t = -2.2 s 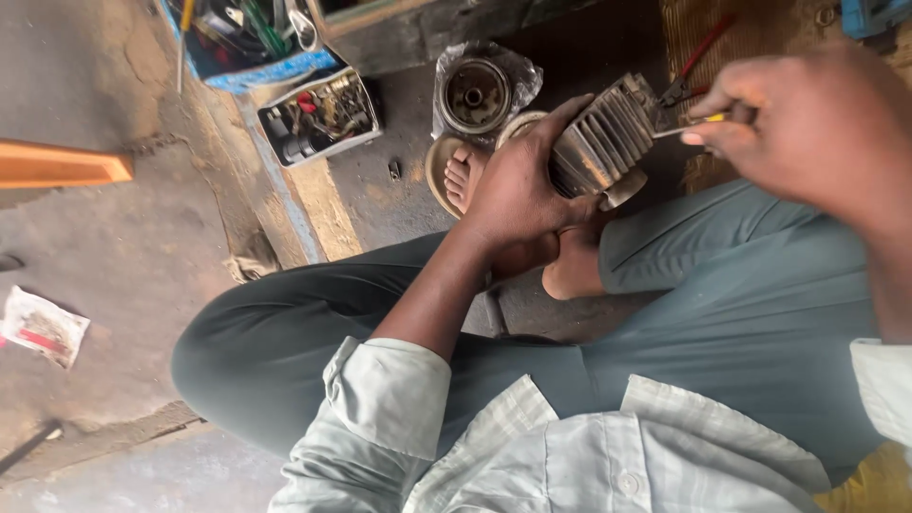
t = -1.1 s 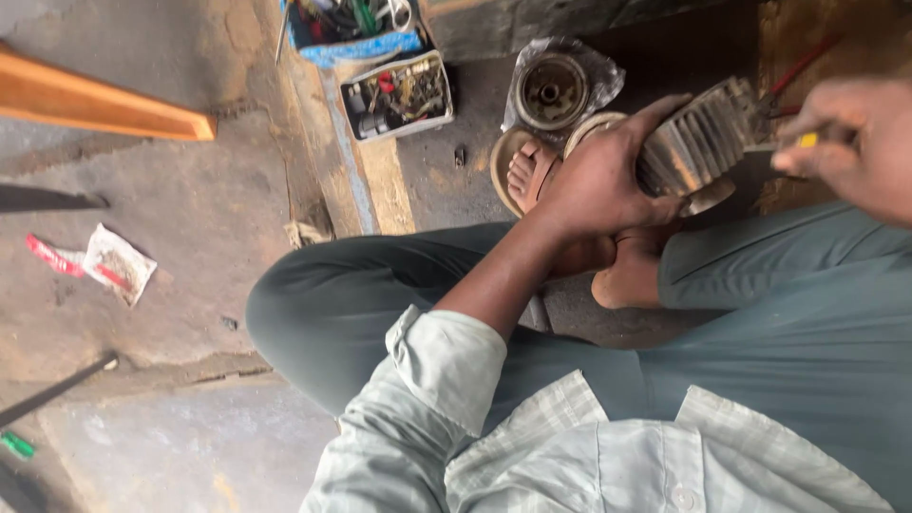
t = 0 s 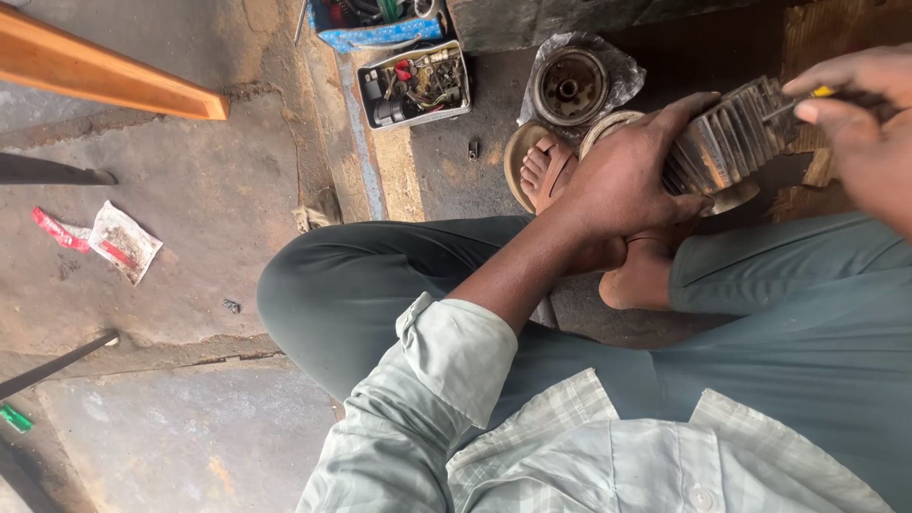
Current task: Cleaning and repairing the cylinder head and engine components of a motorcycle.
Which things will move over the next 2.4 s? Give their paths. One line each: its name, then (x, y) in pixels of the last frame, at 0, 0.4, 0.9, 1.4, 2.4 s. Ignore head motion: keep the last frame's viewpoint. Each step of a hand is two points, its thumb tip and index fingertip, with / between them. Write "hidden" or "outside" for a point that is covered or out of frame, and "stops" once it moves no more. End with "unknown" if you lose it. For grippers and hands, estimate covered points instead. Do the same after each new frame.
yellow-handled screwdriver: (818, 94) (826, 104) (803, 128) (821, 146) (816, 65)
left hand: (702, 207)/(711, 85) (717, 213)/(697, 78) (703, 204)/(702, 93) (697, 203)/(698, 89) (706, 133)/(680, 123)
right hand: (807, 104)/(807, 103) (805, 100)/(810, 99) (790, 124)/(790, 109) (794, 161)/(788, 145) outside

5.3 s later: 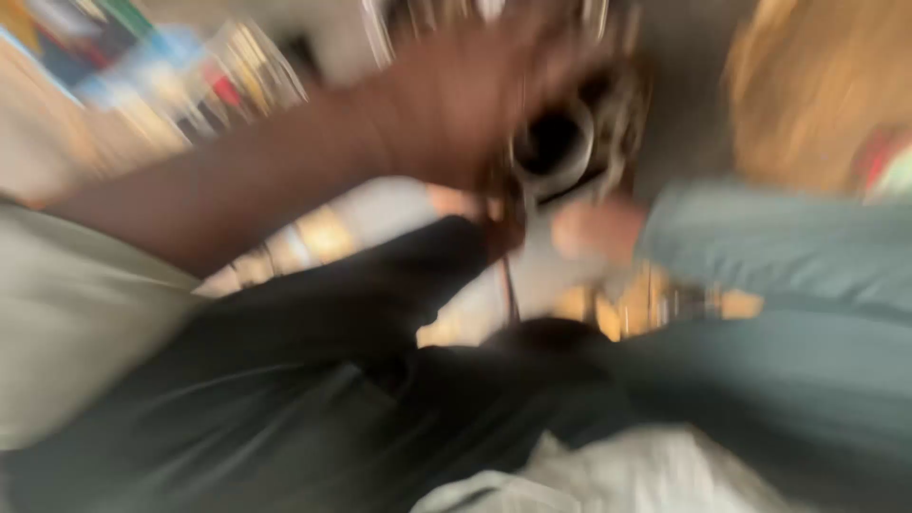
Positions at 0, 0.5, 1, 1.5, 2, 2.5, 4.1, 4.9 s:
finned engine cylinder block: (567, 121) (583, 167) (589, 164) (594, 167) (594, 174) (608, 168) (574, 325) (574, 325)
yellow-handled screwdriver: hidden (700, 198) (691, 219) (721, 210) (685, 185) (677, 201) hidden hidden
brown sandpaper sheet: hidden hidden hidden hidden hidden hidden (632, 137) (559, 291)
left hand: (497, 219)/(601, 53) (519, 194)/(615, 76) (500, 208)/(603, 63) (498, 207)/(602, 59) (494, 213)/(618, 66) (512, 207)/(637, 56) outside (676, 283)/(642, 197)

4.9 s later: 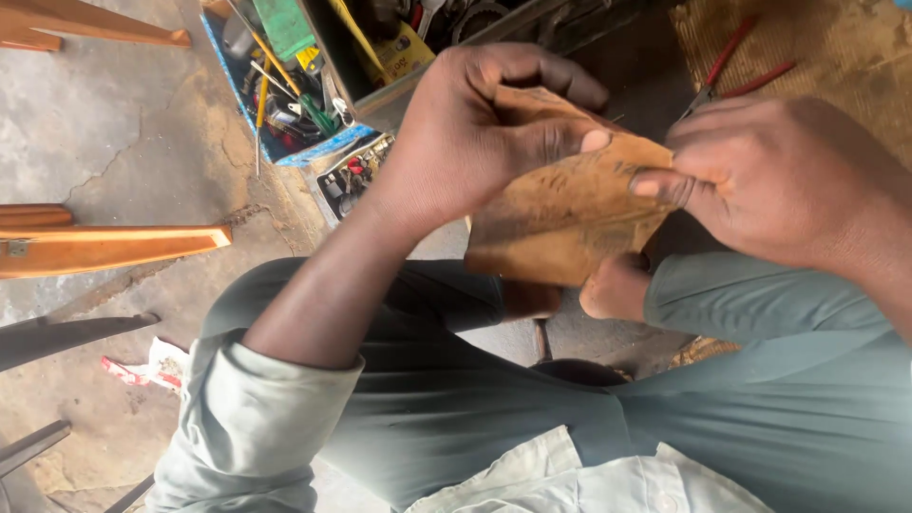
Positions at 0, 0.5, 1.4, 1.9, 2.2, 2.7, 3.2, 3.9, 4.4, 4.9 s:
finned engine cylinder block: (573, 199) (573, 199) (573, 199) (573, 199) (573, 199) (572, 195) (533, 140) (491, 132) (511, 124) (506, 122)
brown sandpaper sheet: (567, 200) (566, 195) (580, 152) (548, 72) hidden hidden hidden (472, 0) stops
small torn piece of sandpaper: hidden hidden hidden hidden (718, 67) (673, 110) (655, 148) (619, 227) hidden hidden
left hand: (604, 137)/(593, 119) (572, 97)/(574, 98) (541, 68)/(552, 76) (489, 53)/(488, 52) unknown
right hand: (639, 190)/(686, 186) (631, 194)/(691, 164) (659, 147)/(669, 121) (821, 15)/(776, 33) (706, 80)/(712, 79) (691, 90)/(690, 90) (760, 40)/(745, 72) (656, 250)/(620, 210) (555, 260)/(549, 201) (614, 258)/(567, 208)

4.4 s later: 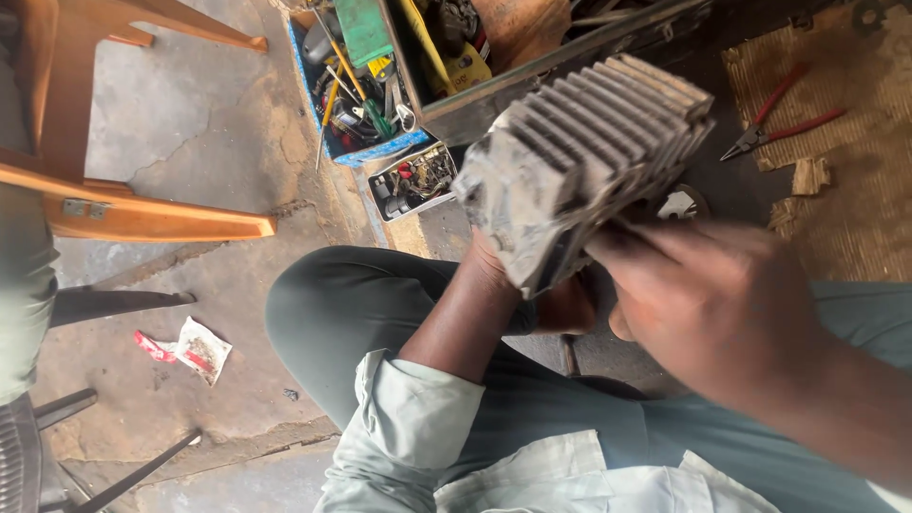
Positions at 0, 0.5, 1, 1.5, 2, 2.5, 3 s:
finned engine cylinder block: (577, 164) (552, 159) (555, 183) (555, 158) (565, 162) (582, 168) (589, 171)
left hand: (520, 157)/(553, 135) (478, 163)/(528, 146) (512, 185)/(530, 164) (508, 157)/(564, 148) (487, 150)/(559, 144) (492, 144)/(564, 136) (495, 145)/(560, 133)
right hand: (607, 293)/(604, 237) (653, 290)/(611, 238) (625, 304)/(595, 263) (573, 314)/(587, 227) (643, 295)/(618, 252) (634, 325)/(636, 307) (633, 285)/(640, 283)

